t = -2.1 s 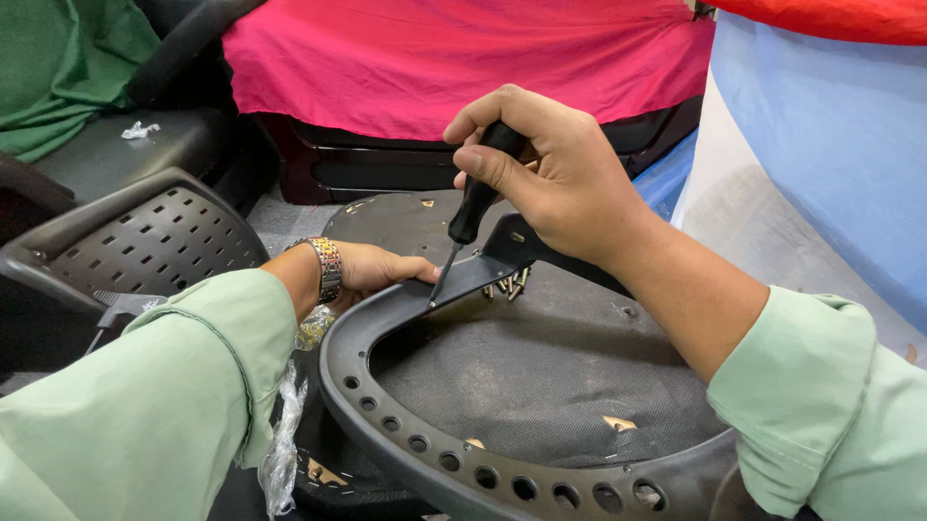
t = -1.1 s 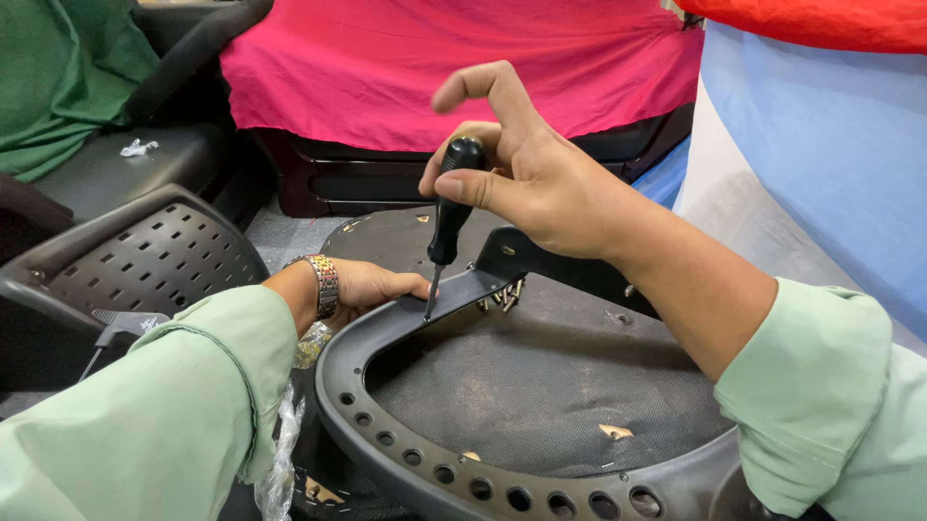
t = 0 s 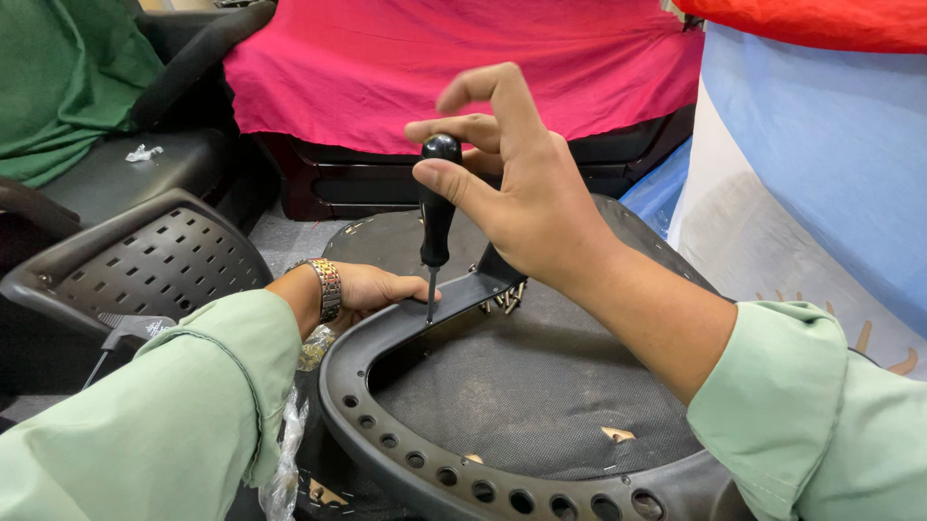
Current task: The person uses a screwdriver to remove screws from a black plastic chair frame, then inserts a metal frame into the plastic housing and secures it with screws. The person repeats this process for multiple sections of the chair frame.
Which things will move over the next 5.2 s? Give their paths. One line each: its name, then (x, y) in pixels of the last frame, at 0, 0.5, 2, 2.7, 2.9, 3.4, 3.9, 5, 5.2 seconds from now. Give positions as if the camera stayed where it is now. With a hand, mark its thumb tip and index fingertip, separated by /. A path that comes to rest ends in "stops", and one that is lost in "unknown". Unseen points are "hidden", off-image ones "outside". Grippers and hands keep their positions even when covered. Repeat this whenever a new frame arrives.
black-handled screwdriver: (436, 226) (438, 226) (439, 225) (456, 223) (450, 228) (460, 224) (479, 208) (503, 218) (506, 219)
left hand: (437, 293)/(412, 322) (434, 291)/(414, 326) (431, 289)/(417, 324) (434, 287)/(416, 325) (430, 287)/(416, 324) (440, 292)/(419, 328) (415, 314)/(430, 289) (439, 322)/(428, 312) (433, 328)/(425, 314)
right hand: (432, 174)/(456, 132) (425, 165)/(421, 140) (420, 187)/(426, 134) (453, 160)/(415, 110) (439, 170)/(421, 118) (466, 175)/(433, 89) (501, 144)/(471, 74) (498, 150)/(462, 76) (498, 151)/(463, 81)

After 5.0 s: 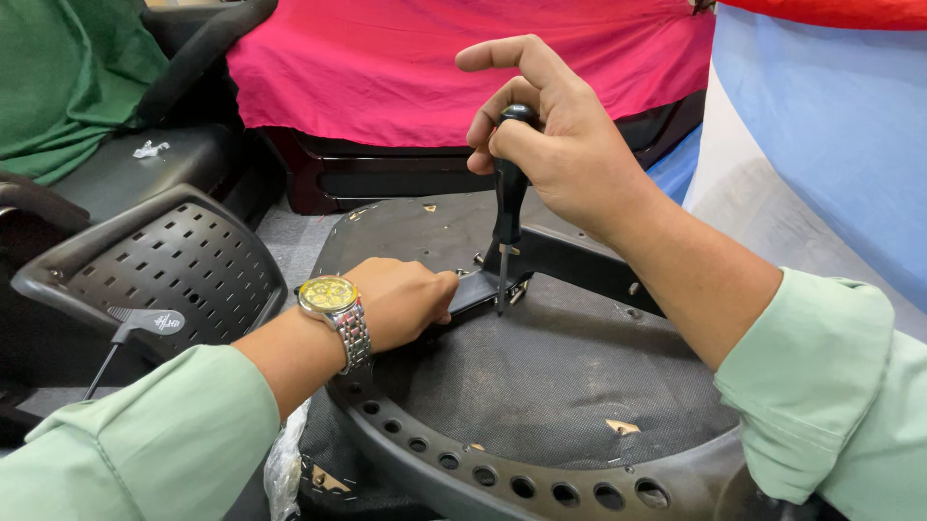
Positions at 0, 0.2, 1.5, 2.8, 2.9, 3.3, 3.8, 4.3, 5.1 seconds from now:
black-handled screwdriver: (508, 207) (511, 208) (524, 182) (509, 184) (507, 185) (512, 192) stops
left hand: (444, 314)/(433, 304) (438, 320)/(430, 306) (417, 222)/(418, 221) (487, 305)/(460, 291) stops
right hand: (502, 138)/(466, 63) (503, 139)/(466, 68) (520, 113)/(497, 75) (499, 135)/(479, 77) (511, 140)/(476, 82) (506, 125)/(481, 72) (482, 135)/(513, 112) (494, 122)/(503, 116) (482, 124)/(473, 99)

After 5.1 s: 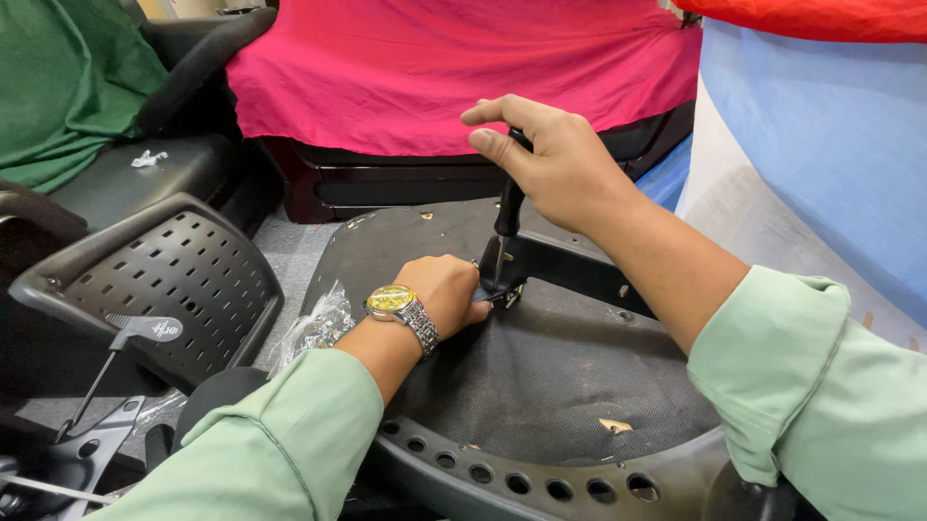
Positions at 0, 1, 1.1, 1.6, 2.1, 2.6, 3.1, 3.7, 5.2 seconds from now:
right hand: (482, 141)/(473, 116) (491, 144)/(486, 88) (509, 160)/(507, 87) (501, 163)/(482, 91) (506, 156)/(498, 116) (503, 144)/(497, 82) (501, 159)/(483, 113) (497, 146)/(480, 118) (493, 170)/(481, 129)

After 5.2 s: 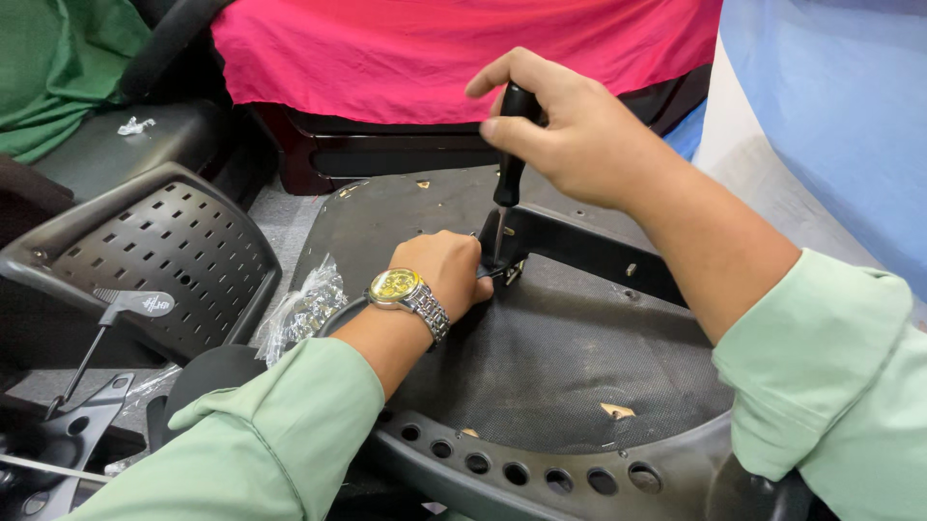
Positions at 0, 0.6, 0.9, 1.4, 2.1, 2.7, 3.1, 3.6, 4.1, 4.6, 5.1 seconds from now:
black-handled screwdriver: (510, 174) (530, 168) (530, 166) (561, 263) (543, 178) (593, 290) (589, 334) (596, 345) (594, 343) (586, 322) (577, 299)
black plastic armrest frame with silver trim: (500, 454) (498, 455) (497, 454) (497, 450) (500, 446) (507, 451) (511, 444) (520, 447) (519, 444) stops
left hand: (488, 287)/(462, 274) (487, 290)/(458, 276) (479, 288)/(457, 278) (472, 292)/(457, 275) (482, 283)/(458, 276) (481, 283)/(428, 257) (478, 234)/(464, 261) (483, 230)/(448, 234) (479, 231)/(445, 231) (470, 231)/(445, 237) (471, 231)/(453, 243)
right hand: (495, 138)/(483, 95) (531, 115)/(504, 66) (535, 105)/(510, 61) (503, 175)/(491, 169) (531, 77)/(525, 70) (519, 222)/(510, 227) (511, 259)/(499, 265) (516, 261)/(510, 267) (510, 254)/(515, 238) (508, 258)/(499, 237) (488, 264)/(503, 238)

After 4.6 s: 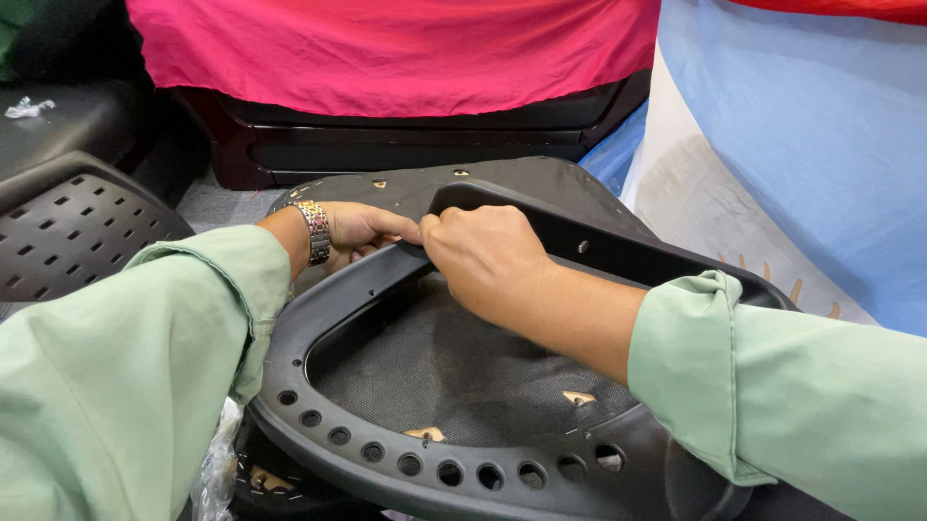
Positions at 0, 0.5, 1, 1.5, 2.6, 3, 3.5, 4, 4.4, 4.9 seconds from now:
black-handled screwdriver: (540, 331) (530, 308) (520, 283) (552, 277) (879, 285) (900, 139) (726, 230) (716, 222) (737, 256) (764, 301)
black plastic armrest frame with silver trim: (474, 457) (476, 455) (457, 473) (457, 473) (564, 456) (450, 78) (403, 120) (401, 168) (488, 220) (431, 184)
left hand: (422, 232)/(395, 240) (423, 233)/(404, 245) (382, 171)/(367, 196) (372, 229)/(379, 274) outside/(346, 439) (336, 110)/(341, 219) (350, 106)/(366, 171) (351, 145)/(332, 163) (529, 207)/(522, 197) (611, 238)/(603, 224)
right hand: (460, 263)/(450, 241) (439, 270)/(455, 242) (414, 184)/(420, 190) (417, 226)/(411, 200) (873, 350)/(753, 284) (847, 10)/outside (591, 208)/(590, 180) (576, 223)/(579, 205) (660, 233)/(666, 210) (657, 261)/(673, 249)

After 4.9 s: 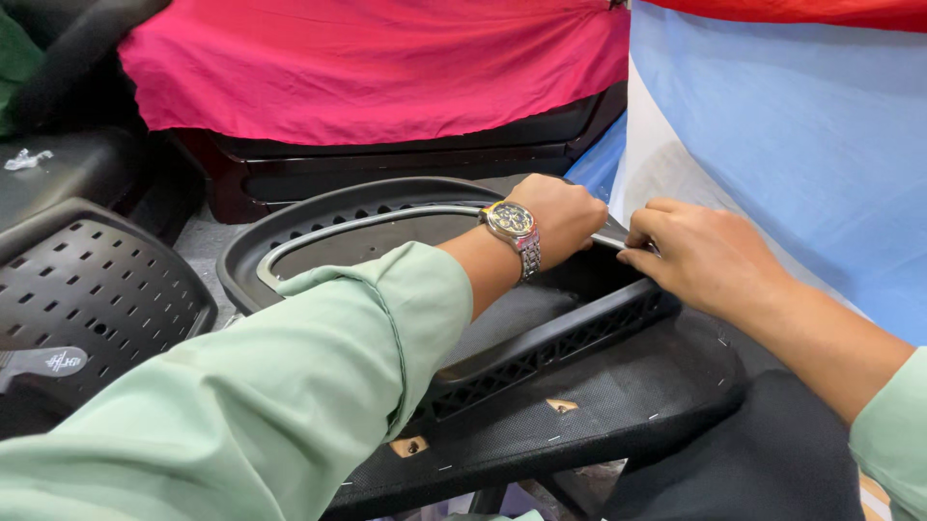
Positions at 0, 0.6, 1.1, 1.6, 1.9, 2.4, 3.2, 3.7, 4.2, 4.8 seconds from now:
black-handled screwdriver: (724, 291) (760, 344) (773, 370) (811, 355) (804, 387) (761, 366) (790, 410) (756, 393) (763, 404) hidden
left hand: (585, 242)/(576, 229) (577, 238)/(580, 215) (635, 267)/(617, 245) (626, 273)/(608, 249) (628, 265)/(622, 242) (636, 268)/(620, 248) (643, 259)/(632, 240) (646, 280)/(633, 257) (622, 282)/(634, 246) (623, 283)/(636, 246)
right hand: (626, 260)/(640, 249) (650, 265)/(672, 256) (674, 265)/(678, 280) (679, 257)/(676, 276) (686, 273)/(680, 272) (658, 257)/(662, 277) (683, 282)/(685, 263) (666, 270)/(666, 285) (660, 283)/(670, 285) (671, 286)/(678, 274)

